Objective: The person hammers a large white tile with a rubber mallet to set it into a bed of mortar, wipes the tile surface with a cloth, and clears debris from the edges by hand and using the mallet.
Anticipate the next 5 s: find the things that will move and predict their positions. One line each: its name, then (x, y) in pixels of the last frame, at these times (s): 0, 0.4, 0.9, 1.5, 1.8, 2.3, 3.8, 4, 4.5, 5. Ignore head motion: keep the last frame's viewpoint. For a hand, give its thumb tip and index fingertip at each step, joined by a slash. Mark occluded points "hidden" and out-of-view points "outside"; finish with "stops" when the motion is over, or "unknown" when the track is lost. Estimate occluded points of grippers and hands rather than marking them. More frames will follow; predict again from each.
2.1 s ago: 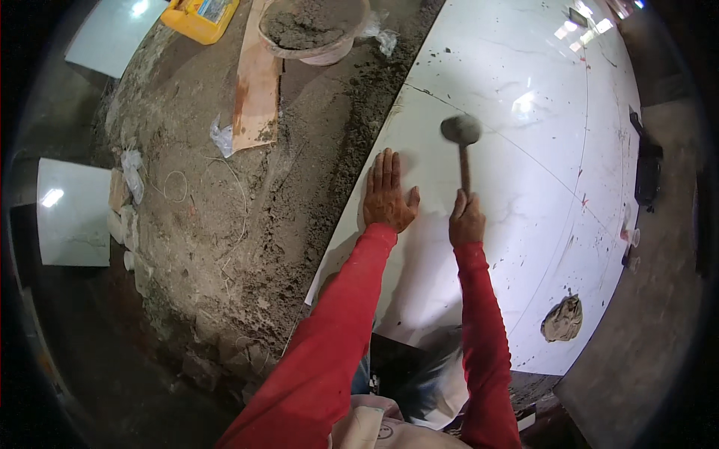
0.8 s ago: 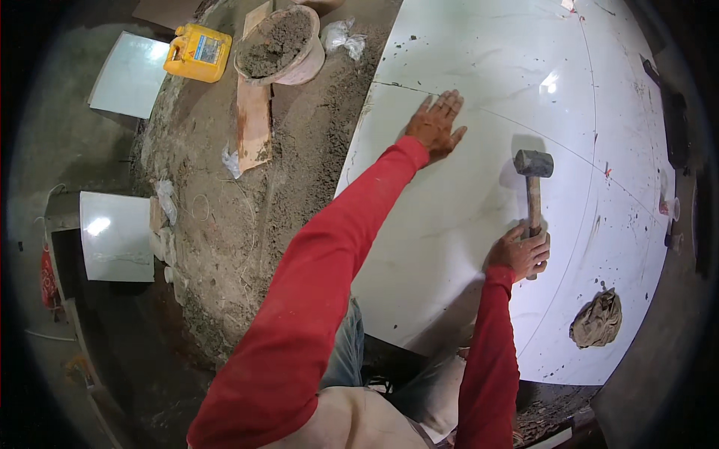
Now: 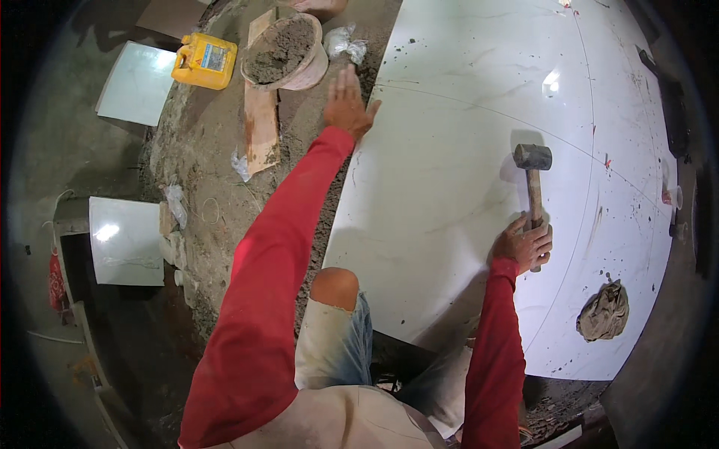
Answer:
rubber mallet with wooden handle: (534, 180) (543, 180) (544, 191) stops
dirty beige cloth: (603, 311) (603, 311) (610, 315) (558, 382) (590, 342) (590, 203) (550, 314) (507, 386) (616, 313) (616, 313)
left hand: (383, 100)/(362, 71) (156, 226)/(174, 191) (245, 317)/(232, 300) (580, 356)/(595, 316) (561, 391)/(571, 375) (452, 262)/(441, 230) unknown
right hand: (528, 217)/(549, 224) (530, 214)/(549, 217) (591, 285)/(612, 291) (580, 358)/(587, 328) (603, 336)/(610, 334) (566, 200)/(591, 196) (538, 328)/(556, 314) (516, 387)/(527, 373) (500, 351)/(531, 351) (483, 351)/(515, 357)

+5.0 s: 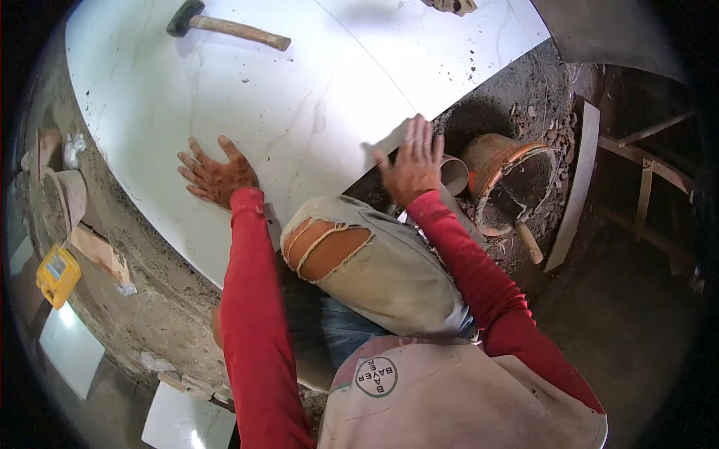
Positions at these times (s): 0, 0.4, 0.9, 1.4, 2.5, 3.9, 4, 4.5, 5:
rubber mallet with wooden handle: (216, 26) (216, 26) (216, 26) (177, 21) (230, 11) (64, 154) (65, 171) (60, 225) (74, 180)
pale bucket of crumbly mortar: (63, 204) (63, 204) (63, 204) (63, 204) (63, 204) (52, 224) (51, 228) (64, 265) (56, 262)
right hand: (372, 156)/(408, 120) (385, 145)/(421, 113) (298, 70)/(305, 38) (224, 39)/(221, 19) (244, 43)/(259, 31) (82, 149)/(86, 134) (84, 167)/(85, 154) (71, 224)/(70, 217) (88, 178)/(86, 168)

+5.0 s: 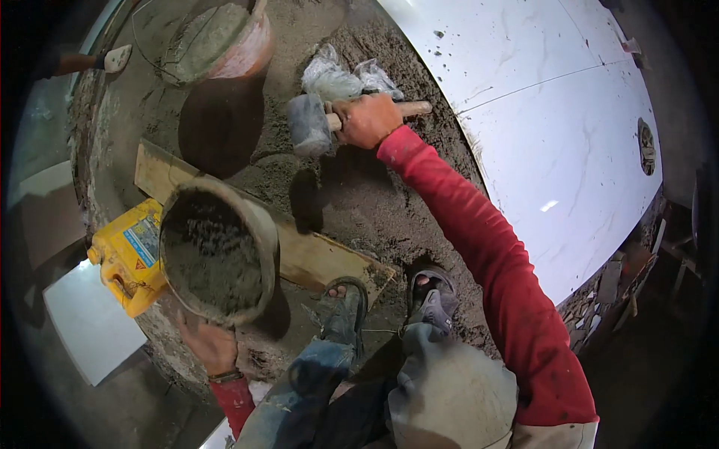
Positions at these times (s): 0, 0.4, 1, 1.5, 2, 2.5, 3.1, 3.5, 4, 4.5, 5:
rubber mallet with wooden handle: (340, 120) (232, 230) (231, 243) (222, 249) (244, 229) (291, 171) (247, 172) (349, 108) (363, 112) (364, 132) (370, 135)
pale bucket of crumbly mortar: (219, 253) (225, 328) (221, 313) stops
left hand: (181, 316)/(200, 294) (201, 374)/(194, 365) (207, 375)/(220, 368) (226, 374)/(238, 373) (236, 370)/(246, 376) (240, 370)/(248, 373) (250, 373)/(254, 373) (248, 373)/(252, 373) (254, 367)/(262, 369) (260, 360)/(271, 362) (265, 354)/(278, 356)
right hand: (337, 131)/(338, 115) (248, 206)/(230, 189) (256, 211)/(244, 186) (241, 224)/(230, 214) (256, 215)/(259, 204) (288, 176)/(286, 158) (253, 170)/(243, 156) (351, 121)/(350, 106) (350, 127)/(348, 112) (359, 146)/(352, 128) (359, 135)/(357, 119)

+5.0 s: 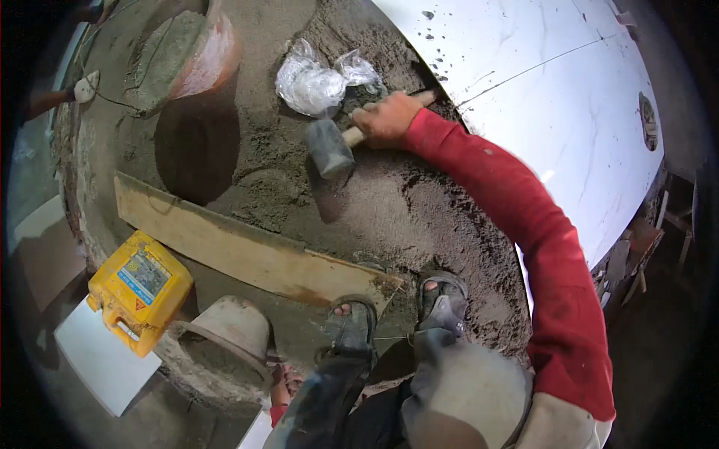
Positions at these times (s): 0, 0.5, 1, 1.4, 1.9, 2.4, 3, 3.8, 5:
rubber mallet with wooden handle: (356, 134) (360, 134) (348, 124) (328, 225) (343, 303) (329, 306) (330, 308) (319, 308) (264, 292)
left hand: (277, 366)/(291, 365) (282, 364)/(295, 363) (301, 361)/(306, 361) (293, 333)/(306, 319) (299, 315)/(301, 292) (285, 323)/(285, 303) (285, 324)/(288, 301) (282, 324)/(283, 302) (172, 281)/(198, 238)
right hand: (344, 136)/(340, 118) (333, 166)/(323, 147) (313, 177)/(301, 154) (334, 239)/(341, 217) (515, 90)/(534, 74) (473, 101)/(491, 78) (441, 131)/(451, 99) (343, 214)/(333, 183) (367, 334)/(375, 326)

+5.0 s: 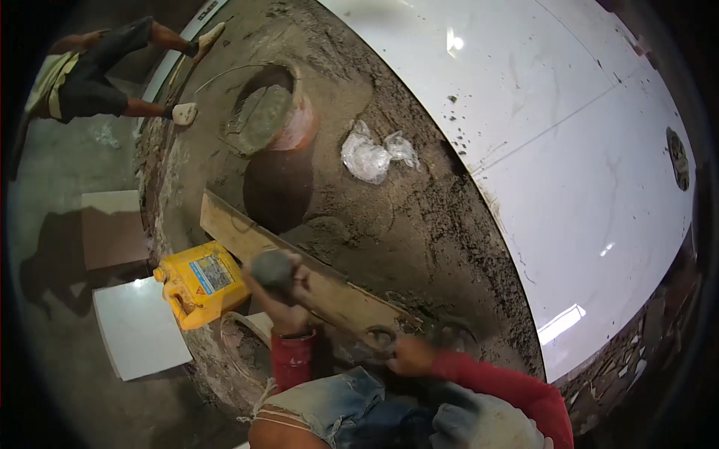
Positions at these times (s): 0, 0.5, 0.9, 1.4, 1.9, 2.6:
rubber mallet with wooden handle: (306, 301) (277, 326) (268, 319) (327, 257) (543, 416) (538, 417)
left hand: (242, 269)/(269, 248) (215, 311)/(229, 292) (203, 303)/(221, 283) (287, 220)/(295, 193) (576, 387)/(574, 372) (584, 314)/(609, 285)
right hand: (381, 362)/(392, 361) (467, 114)/(484, 87) (352, 214)/(353, 185) outside/(459, 439) (498, 438)/(504, 430) (520, 433)/(515, 432)

